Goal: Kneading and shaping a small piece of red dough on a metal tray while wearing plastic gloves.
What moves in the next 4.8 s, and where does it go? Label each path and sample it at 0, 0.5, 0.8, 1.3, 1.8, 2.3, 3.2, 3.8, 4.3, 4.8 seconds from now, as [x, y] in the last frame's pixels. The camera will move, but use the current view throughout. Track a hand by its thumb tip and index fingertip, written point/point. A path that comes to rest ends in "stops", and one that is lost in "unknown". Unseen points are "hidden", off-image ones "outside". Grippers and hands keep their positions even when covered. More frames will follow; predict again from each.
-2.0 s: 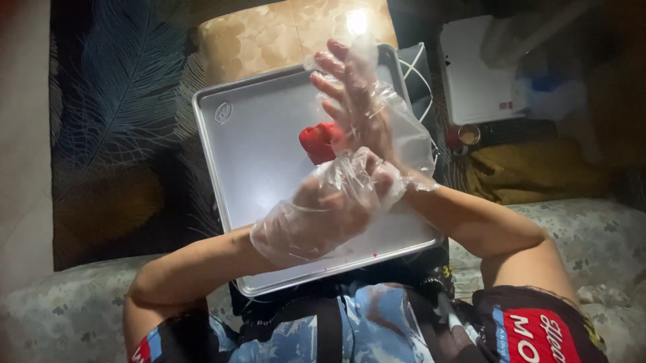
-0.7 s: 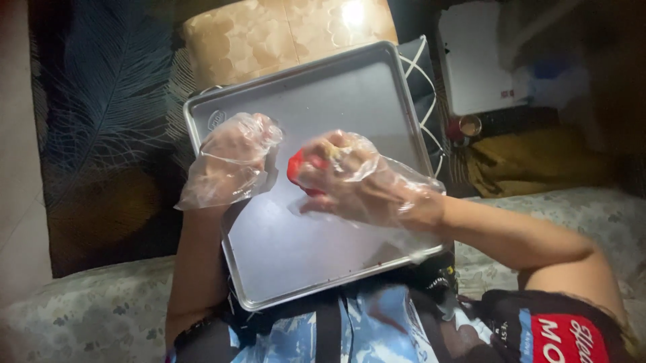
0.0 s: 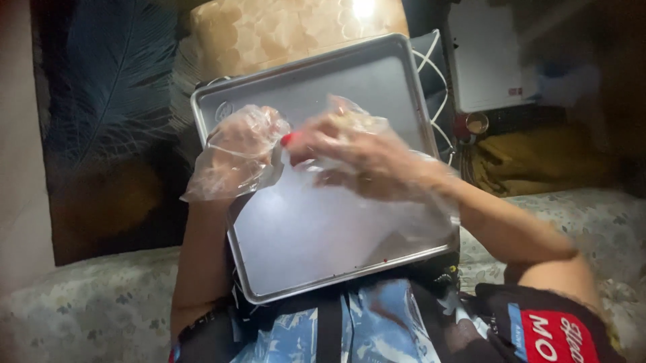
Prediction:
red dough lump: [296, 148] [320, 172] [335, 172] [333, 160] [357, 157] hidden hidden [338, 134] hidden hidden
left hand: [247, 144]/[281, 119] [352, 210]/[332, 161] [350, 175]/[329, 167] [329, 158]/[338, 158] [356, 177]/[344, 158] [355, 177]/[343, 167] [352, 168]/[345, 151] [320, 182]/[341, 157] [337, 139]/[333, 140] [339, 132]/[344, 134]
right hand: [315, 183]/[299, 153] [424, 144]/[369, 117] [346, 126]/[354, 132] [370, 126]/[362, 131] [381, 127]/[361, 139] [359, 131]/[352, 138] [367, 117]/[363, 145] [367, 136]/[363, 140] [413, 123]/[376, 127] [369, 136]/[364, 137]

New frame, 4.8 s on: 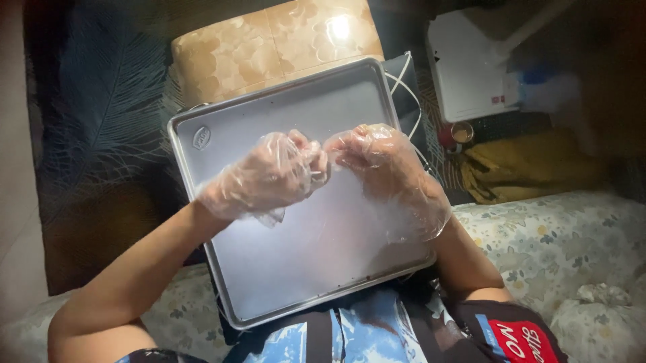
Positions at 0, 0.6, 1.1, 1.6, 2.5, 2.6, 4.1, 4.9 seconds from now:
red dough lump: hidden hidden hidden [300, 147] [296, 186] [303, 182] [301, 162] [307, 157]
left hand: [311, 151]/[316, 152] [247, 182]/[310, 121] [317, 88]/[290, 54] [206, 201]/[223, 181] [191, 148]/[198, 125] [188, 140]/[196, 118] [231, 51]/[246, 41] [250, 48]/[264, 45]
right hand: [342, 153]/[336, 154] [333, 180]/[325, 132] [320, 164]/[299, 156] [292, 175]/[264, 155] [294, 213]/[297, 184] [283, 211]/[286, 182] [291, 213]/[300, 187] [270, 205]/[280, 185]

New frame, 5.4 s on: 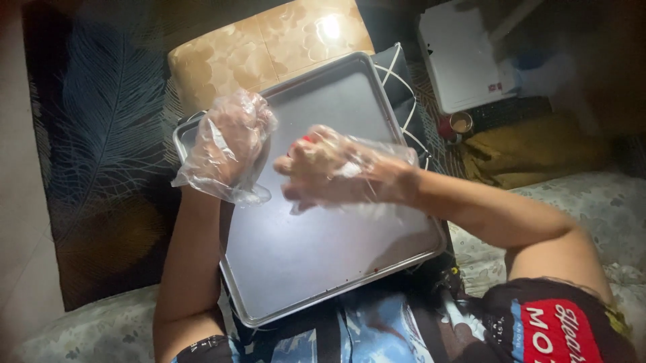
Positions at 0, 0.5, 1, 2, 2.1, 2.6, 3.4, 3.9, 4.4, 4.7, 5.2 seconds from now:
red dough lump: [306, 147] [286, 151] [295, 162] hidden hidden hidden [279, 155] [298, 155] [299, 149] [306, 167] [322, 179]
left hand: [250, 59]/[263, 59] [239, 119]/[245, 121] [218, 103]/[253, 96] [201, 111]/[248, 104] [199, 111]/[248, 103] [200, 98]/[252, 86] [193, 122]/[242, 110] [196, 130]/[239, 120] [275, 115]/[260, 121] [301, 145]/[277, 142] [341, 176]/[320, 167]
right hand: [279, 216]/[292, 190] [269, 180]/[268, 159] [290, 178]/[284, 166] [288, 228]/[283, 192] [272, 207]/[276, 185] [308, 186]/[312, 181] [254, 183]/[275, 160] [291, 209]/[290, 166] [281, 166]/[292, 155] [338, 168]/[335, 172] [343, 143]/[336, 148]

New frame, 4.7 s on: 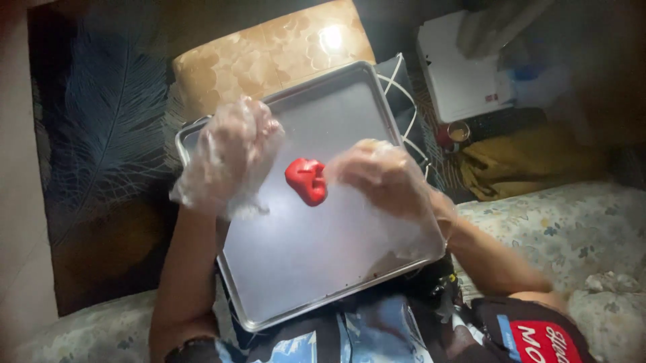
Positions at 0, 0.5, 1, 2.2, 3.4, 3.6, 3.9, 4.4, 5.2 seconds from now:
red dough lump: [307, 180] [322, 192] [318, 191] hidden hidden [320, 170] [321, 162] hidden hidden
left hand: [302, 158]/[278, 155] [340, 189]/[320, 180] [338, 200]/[312, 184] [340, 184]/[326, 177] [348, 160]/[314, 165] [337, 182]/[305, 171] [331, 185]/[316, 178] [338, 185]/[318, 178] [338, 163]/[318, 170]
right hand: [338, 182]/[335, 185] [342, 157]/[336, 162] [341, 149]/[338, 161] [345, 142]/[345, 161] [346, 148]/[337, 160] [345, 146]/[342, 164] [345, 150]/[345, 165] [342, 152]/[345, 168] [341, 156]/[338, 160]

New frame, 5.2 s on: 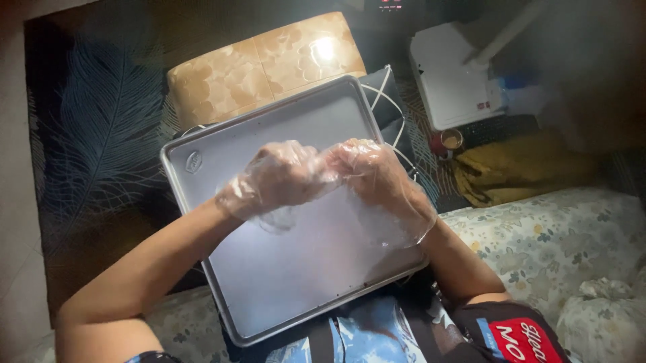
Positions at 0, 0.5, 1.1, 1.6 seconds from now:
red dough lump: hidden [312, 167] [305, 185] hidden
left hand: [333, 168]/[313, 175] [330, 187]/[330, 181] [330, 186]/[305, 186] [309, 175]/[320, 168]

